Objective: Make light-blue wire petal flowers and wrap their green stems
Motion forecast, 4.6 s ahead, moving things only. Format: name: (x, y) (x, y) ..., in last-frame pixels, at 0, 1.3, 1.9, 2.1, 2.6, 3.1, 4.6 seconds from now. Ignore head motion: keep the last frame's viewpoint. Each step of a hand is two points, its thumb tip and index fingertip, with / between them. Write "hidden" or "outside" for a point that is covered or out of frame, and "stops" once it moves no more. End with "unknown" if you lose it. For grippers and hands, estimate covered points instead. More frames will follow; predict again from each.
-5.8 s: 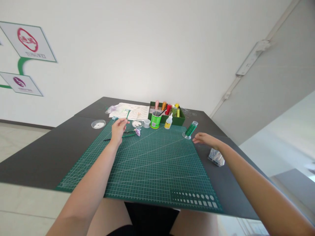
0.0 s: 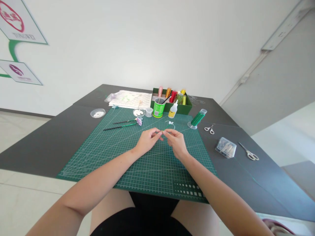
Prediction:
light-blue wire petal flower with green stem: (167, 128) (168, 129) (169, 128) (168, 128) (167, 128) (164, 129) (171, 134)
right hand: (162, 131)/(163, 133) (163, 132)/(163, 134) (164, 132)/(163, 135) (163, 132)/(162, 134) (164, 132)/(161, 133) (166, 133)/(163, 136) (166, 138)/(164, 139)

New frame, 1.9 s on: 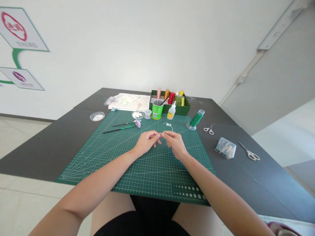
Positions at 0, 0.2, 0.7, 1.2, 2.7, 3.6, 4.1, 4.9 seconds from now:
light-blue wire petal flower with green stem: (166, 130) (165, 129) (165, 130) (162, 131) (169, 135) (161, 133) (173, 152) (167, 132)
left hand: (161, 136)/(161, 140) (161, 135)/(161, 139) (160, 135)/(161, 138) (157, 135)/(158, 136) (160, 137)/(161, 138) (154, 135)/(156, 135) (165, 152)/(167, 155) (159, 135)/(160, 135)
right hand: (161, 133)/(161, 136) (161, 133)/(160, 136) (161, 133)/(159, 135) (163, 135)/(161, 138) (164, 139)/(163, 140) (166, 152)/(162, 152) (173, 130)/(167, 130) (167, 135)/(165, 136)

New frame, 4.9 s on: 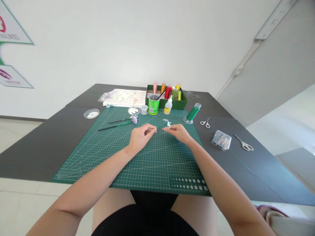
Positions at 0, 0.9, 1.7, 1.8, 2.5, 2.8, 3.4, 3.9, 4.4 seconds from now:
light-blue wire petal flower with green stem: (163, 127) (153, 119) (160, 124) (160, 125) (171, 146) (171, 141) (157, 121) (160, 131) (170, 145)
left hand: (155, 130)/(156, 130) (150, 122)/(150, 121) (153, 128)/(153, 129) (152, 128)/(153, 129) (163, 145)/(165, 147) (163, 142)/(164, 144) (150, 125)/(150, 124) (153, 133)/(155, 134) (161, 144)/(163, 146)
right hand: (164, 130)/(162, 131) (177, 122)/(175, 118) (156, 129)/(155, 132) (156, 131)/(154, 134) (165, 125)/(163, 124) (165, 126)/(163, 126) (159, 139)/(157, 140) (164, 147)/(160, 146) (168, 125)/(163, 125)

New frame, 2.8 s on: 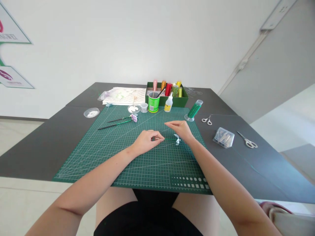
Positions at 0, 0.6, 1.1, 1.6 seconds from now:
light-blue wire petal flower with green stem: (171, 139) (157, 119) (161, 129) (170, 143)
left hand: (163, 140)/(164, 142) (150, 123)/(150, 121) (154, 131)/(156, 132) (161, 142)/(164, 144)
right hand: (166, 124)/(164, 124) (160, 137)/(158, 138) (164, 145)/(160, 144) (168, 123)/(163, 123)

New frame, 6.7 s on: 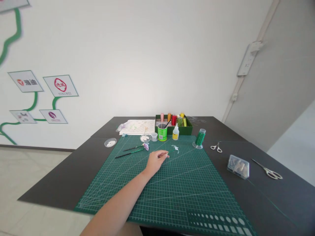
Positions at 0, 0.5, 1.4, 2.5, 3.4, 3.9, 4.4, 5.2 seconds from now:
light-blue wire petal flower with green stem: (173, 151) (173, 152) (160, 144) (172, 160) (184, 172) (171, 150) (164, 146) (170, 155)
left hand: (167, 154)/(169, 153) (170, 155)/(170, 154) (158, 148)/(158, 146) (166, 161)/(167, 161) (176, 171)/(175, 173) (165, 153)/(166, 152) (159, 149)/(160, 148) (163, 158)/(164, 159)

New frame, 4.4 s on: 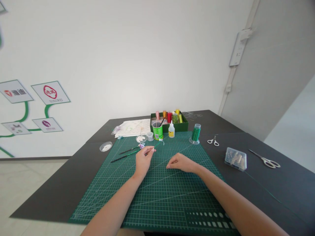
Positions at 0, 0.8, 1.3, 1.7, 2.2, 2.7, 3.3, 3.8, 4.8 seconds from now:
light-blue wire petal flower with green stem: (158, 146) (166, 155) (176, 166) (180, 170) (180, 168) (177, 164) (168, 150) (148, 143) (165, 150)
left hand: (153, 149)/(155, 148) (159, 158)/(160, 159) (167, 168)/(169, 170) (172, 172)/(171, 174) (171, 166)/(171, 169) (169, 164)/(169, 166) (161, 154)/(163, 152) (150, 147)/(148, 147) (168, 156)/(165, 156)
right hand: (167, 167)/(167, 170) (169, 167)/(168, 171) (172, 148)/(168, 151) (171, 148)/(168, 150) (171, 149)/(169, 150) (171, 150)/(169, 151) (169, 154)/(167, 156) (181, 143)/(180, 146) (165, 151)/(161, 153)

